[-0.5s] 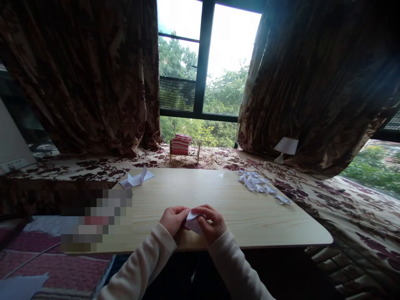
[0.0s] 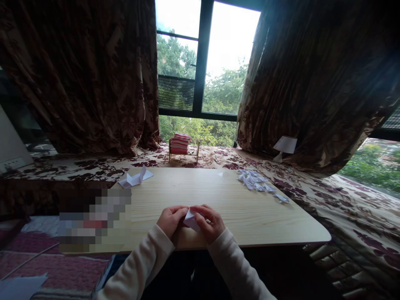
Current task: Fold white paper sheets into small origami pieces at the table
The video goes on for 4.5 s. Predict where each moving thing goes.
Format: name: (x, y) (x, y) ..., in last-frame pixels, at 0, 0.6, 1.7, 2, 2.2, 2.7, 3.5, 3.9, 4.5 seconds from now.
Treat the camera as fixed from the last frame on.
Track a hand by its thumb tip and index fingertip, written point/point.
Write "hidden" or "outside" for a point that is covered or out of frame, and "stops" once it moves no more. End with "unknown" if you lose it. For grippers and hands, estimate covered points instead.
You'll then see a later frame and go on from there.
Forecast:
small folded white origami paper: (191, 220) (194, 216) (198, 211) (197, 211) (197, 211) (196, 210) (197, 214) (197, 216) (199, 225)
left hand: (191, 209)/(194, 211) (192, 210)/(193, 207) (191, 210)/(189, 211) (192, 212)/(188, 214) (191, 211)/(188, 214) (191, 210)/(187, 213) (192, 215)/(188, 219) (195, 212)/(198, 218) (199, 218)/(204, 224)
right hand: (197, 214)/(189, 210) (202, 205)/(194, 207) (204, 203)/(200, 209) (204, 204)/(200, 208) (204, 204)/(200, 208) (204, 204)/(199, 206) (200, 208)/(197, 211) (199, 210)/(196, 214) (197, 212)/(196, 219)

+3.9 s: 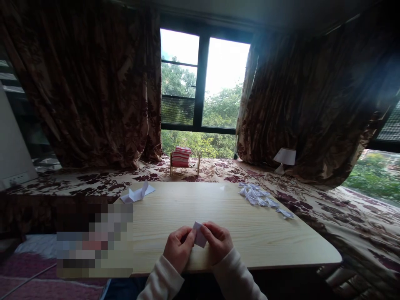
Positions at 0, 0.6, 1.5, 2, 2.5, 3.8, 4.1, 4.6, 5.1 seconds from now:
small folded white origami paper: (199, 234) (202, 244) (199, 233) (197, 239) (198, 234) (200, 225) (200, 227) (200, 229) (198, 226)
left hand: (198, 230)/(201, 237) (202, 237)/(206, 243) (198, 231)/(200, 238) (196, 226)/(197, 232) (193, 222)/(195, 225) (196, 226)/(197, 233) (197, 227)/(196, 241) (196, 228)/(195, 242) (194, 224)/(196, 238)

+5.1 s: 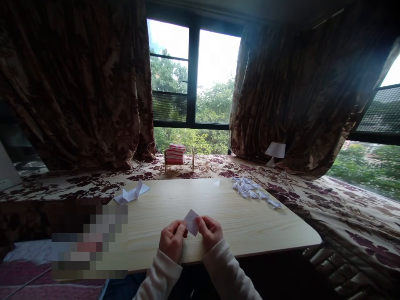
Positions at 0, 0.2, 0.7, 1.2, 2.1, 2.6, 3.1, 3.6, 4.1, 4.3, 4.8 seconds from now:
small folded white origami paper: (192, 222) (192, 221) (193, 221) (202, 217) (195, 223) (196, 224) (197, 230) (191, 218) (192, 218) (192, 217) (195, 221)
left hand: (187, 221)/(189, 233) (188, 220)/(188, 229) (186, 220)/(186, 227) (173, 215)/(176, 222) (191, 222)/(191, 229) (191, 221)/(192, 230) (197, 224)/(198, 232) (190, 216)/(193, 223) (188, 214)/(191, 222) (188, 214)/(191, 220) (195, 221)/(197, 223)
right hand: (197, 217)/(194, 224) (198, 217)/(194, 223) (200, 216)/(198, 223) (210, 214)/(207, 219) (204, 215)/(203, 224) (202, 217)/(201, 223) (201, 217)/(199, 224) (205, 214)/(202, 215) (201, 218)/(202, 215) stops

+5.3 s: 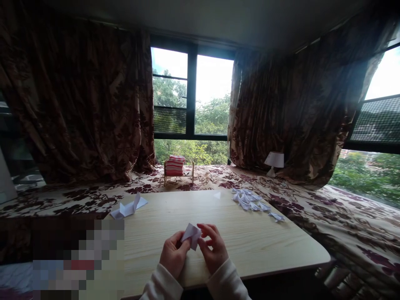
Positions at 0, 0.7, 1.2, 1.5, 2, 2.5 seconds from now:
small folded white origami paper: (192, 235) (194, 237) (198, 236) (197, 237) (193, 239) (190, 243)
left hand: (194, 238)/(197, 235) (196, 242)/(201, 233) (195, 240)/(194, 224) (193, 236)/(194, 227) (188, 233)/(192, 232) (191, 235)/(193, 235)
right hand: (200, 239)/(198, 226) (197, 239)/(195, 231) (204, 230)/(199, 232) (203, 231)/(198, 233) (198, 239)/(195, 232) (195, 242)/(194, 248)

